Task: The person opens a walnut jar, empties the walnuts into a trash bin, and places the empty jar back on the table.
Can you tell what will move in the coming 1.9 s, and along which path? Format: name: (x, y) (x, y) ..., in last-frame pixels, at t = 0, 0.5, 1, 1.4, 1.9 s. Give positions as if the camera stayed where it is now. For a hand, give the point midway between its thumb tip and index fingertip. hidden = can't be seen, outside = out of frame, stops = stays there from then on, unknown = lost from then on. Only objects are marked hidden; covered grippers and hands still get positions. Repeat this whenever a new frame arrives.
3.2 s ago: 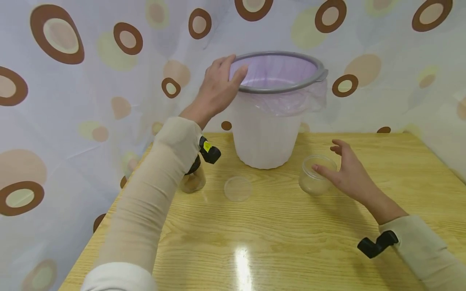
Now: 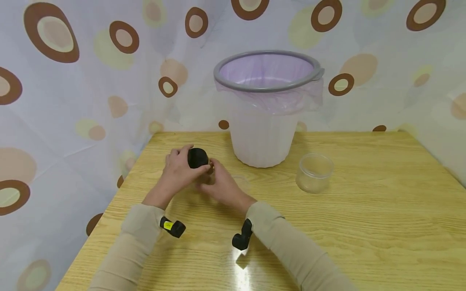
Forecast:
clear plastic jar: (203, 175) (218, 173) (239, 171) (251, 174) (258, 173)
black jar lid: (197, 159) (212, 158) (230, 161) (241, 167) (247, 171)
walnuts: (207, 174) (220, 175) (241, 173) (252, 177) hidden
left hand: (208, 154) (222, 154) (241, 155) (250, 159) (253, 160)
right hand: (208, 170) (216, 167) (239, 167) (250, 170) (259, 168)

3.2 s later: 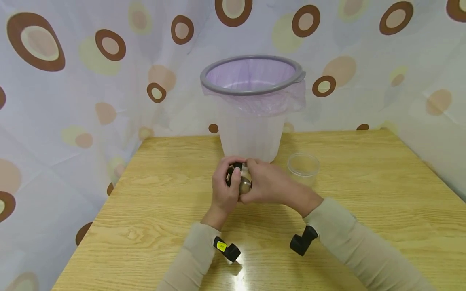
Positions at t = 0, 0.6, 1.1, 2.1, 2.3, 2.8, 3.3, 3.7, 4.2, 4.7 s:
clear plastic jar: (247, 179) (246, 178) (255, 179) (255, 181) (255, 181) (252, 182) (251, 181) (253, 178) (254, 178) (256, 176)
black jar lid: (234, 174) (233, 171) (242, 176) (242, 179) (242, 180) (238, 181) (239, 181) (240, 178) (236, 177) (229, 175)
walnuts: (245, 185) (245, 184) (254, 186) (255, 188) (255, 188) (252, 188) (253, 187) (256, 182) (257, 181) (260, 178)
left hand: (247, 165) (245, 157) (249, 169) (252, 175) (252, 174) (249, 172) (250, 172) (250, 168) (245, 173) (239, 172)
right hand: (247, 183) (247, 176) (254, 178) (255, 181) (255, 181) (254, 180) (254, 180) (257, 177) (257, 176) (261, 174)

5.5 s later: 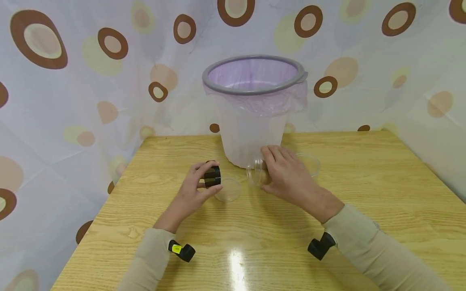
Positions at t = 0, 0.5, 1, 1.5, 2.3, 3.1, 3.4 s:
clear plastic jar: (260, 172) (267, 164) (278, 153) (290, 148) (303, 139) (313, 123) (316, 115)
black jar lid: (212, 177) (201, 183) (199, 188) (198, 192) (194, 193) stops
walnuts: (266, 174) (273, 164) (284, 154) (295, 152) (307, 144) (316, 128) (320, 120)
left hand: (227, 174) (219, 181) (213, 181) (212, 183) (215, 148) (215, 106) (218, 89)
right hand: (266, 169) (273, 160) (285, 152) (296, 148) (308, 140) (319, 126) (322, 119)

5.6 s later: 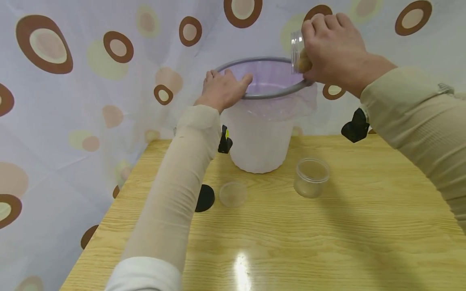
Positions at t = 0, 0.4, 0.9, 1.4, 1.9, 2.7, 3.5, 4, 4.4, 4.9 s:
clear plastic jar: (301, 53) (298, 54) (299, 54) (302, 56) (312, 50) (324, 57) (327, 87) (318, 117) (306, 142) (295, 161)
walnuts: (304, 62) (303, 62) (289, 72) hidden hidden hidden hidden hidden hidden hidden
right hand: (313, 56) (309, 53) (310, 54) (314, 57) (321, 53) (328, 63) (327, 91) (314, 117) (304, 138) (294, 157)

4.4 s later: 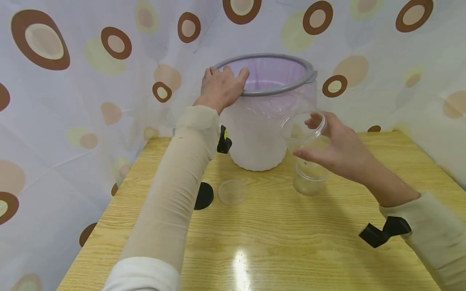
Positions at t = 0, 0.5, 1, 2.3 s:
clear plastic jar: (306, 140) (294, 159) (281, 176) (271, 198)
right hand: (304, 135) (293, 155) (282, 173) (275, 191)

